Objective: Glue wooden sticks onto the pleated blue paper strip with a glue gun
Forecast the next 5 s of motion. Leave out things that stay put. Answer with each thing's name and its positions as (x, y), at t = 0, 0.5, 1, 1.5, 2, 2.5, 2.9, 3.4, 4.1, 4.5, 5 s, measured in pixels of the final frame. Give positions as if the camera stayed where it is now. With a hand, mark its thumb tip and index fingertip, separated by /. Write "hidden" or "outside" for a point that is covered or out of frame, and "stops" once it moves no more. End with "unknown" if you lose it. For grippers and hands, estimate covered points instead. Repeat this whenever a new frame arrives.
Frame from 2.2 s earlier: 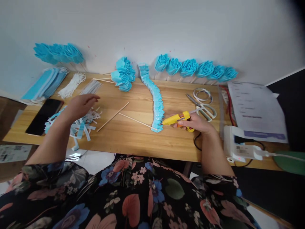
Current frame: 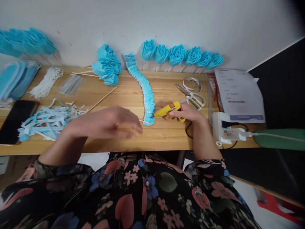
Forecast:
thin wooden stick: (142, 121) (134, 118) stops
left hand: (134, 136)/(138, 137) (130, 115)/(128, 119) stops
right hand: (168, 115)/(167, 116) (172, 114)/(163, 110) (170, 117)/(164, 113) stops

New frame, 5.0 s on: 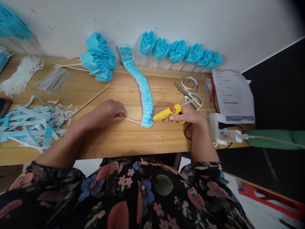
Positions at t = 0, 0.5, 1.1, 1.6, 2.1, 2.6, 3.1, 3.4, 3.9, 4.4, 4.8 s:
yellow glue gun: (169, 112) (169, 112) (169, 112) (169, 112) (171, 112) (172, 113) (172, 113) (169, 113) (174, 109) (169, 113) (173, 111)

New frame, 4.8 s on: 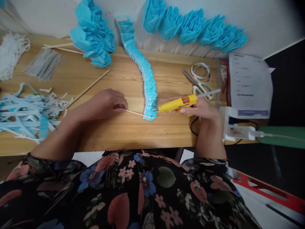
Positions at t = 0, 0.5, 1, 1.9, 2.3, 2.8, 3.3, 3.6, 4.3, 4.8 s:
yellow glue gun: (180, 104) (175, 105) (174, 105) (174, 105) (174, 105) (174, 105) (177, 105) (174, 105) (174, 105) (177, 104)

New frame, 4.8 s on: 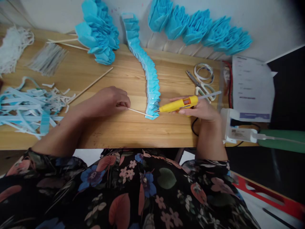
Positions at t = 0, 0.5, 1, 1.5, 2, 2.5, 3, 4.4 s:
yellow glue gun: (181, 104) (178, 104) (178, 103) (181, 102) (183, 102) (178, 102) (177, 100) (173, 95)
left hand: (128, 105)/(126, 110) (128, 106)/(126, 110) (127, 106)/(125, 110) (126, 105)/(124, 110) (127, 105)/(124, 110) (127, 105)/(125, 110) (125, 103)/(124, 106) (124, 101)/(127, 103)
right hand: (176, 114)/(166, 104) (173, 114)/(164, 102) (175, 114)/(165, 103) (176, 113)/(169, 103) (176, 111)/(170, 101) (174, 111)/(168, 102) (172, 108)/(165, 101) (171, 106)/(169, 104)

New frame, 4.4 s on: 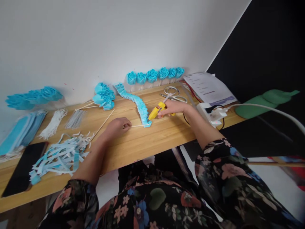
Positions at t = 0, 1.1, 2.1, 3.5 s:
yellow glue gun: (157, 110) (151, 105) (150, 105) (161, 96)
thin wooden stick: (134, 127) (130, 116) (127, 118) (127, 123)
left hand: (128, 127)/(130, 128) (124, 117)/(125, 118) (122, 119)/(123, 122) (121, 111)/(121, 113)
right hand: (158, 116)/(158, 117) (151, 111)/(151, 110) (149, 110)/(150, 111) (158, 95)/(158, 98)

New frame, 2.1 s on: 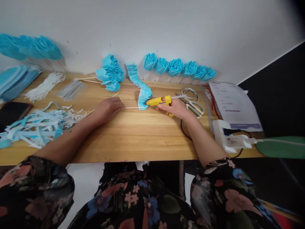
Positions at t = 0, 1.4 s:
yellow glue gun: (161, 101) (177, 95)
thin wooden stick: (129, 108) (127, 115)
left hand: (123, 107)/(123, 110) (123, 97)/(123, 100)
right hand: (157, 107)/(157, 108) (174, 93)/(172, 96)

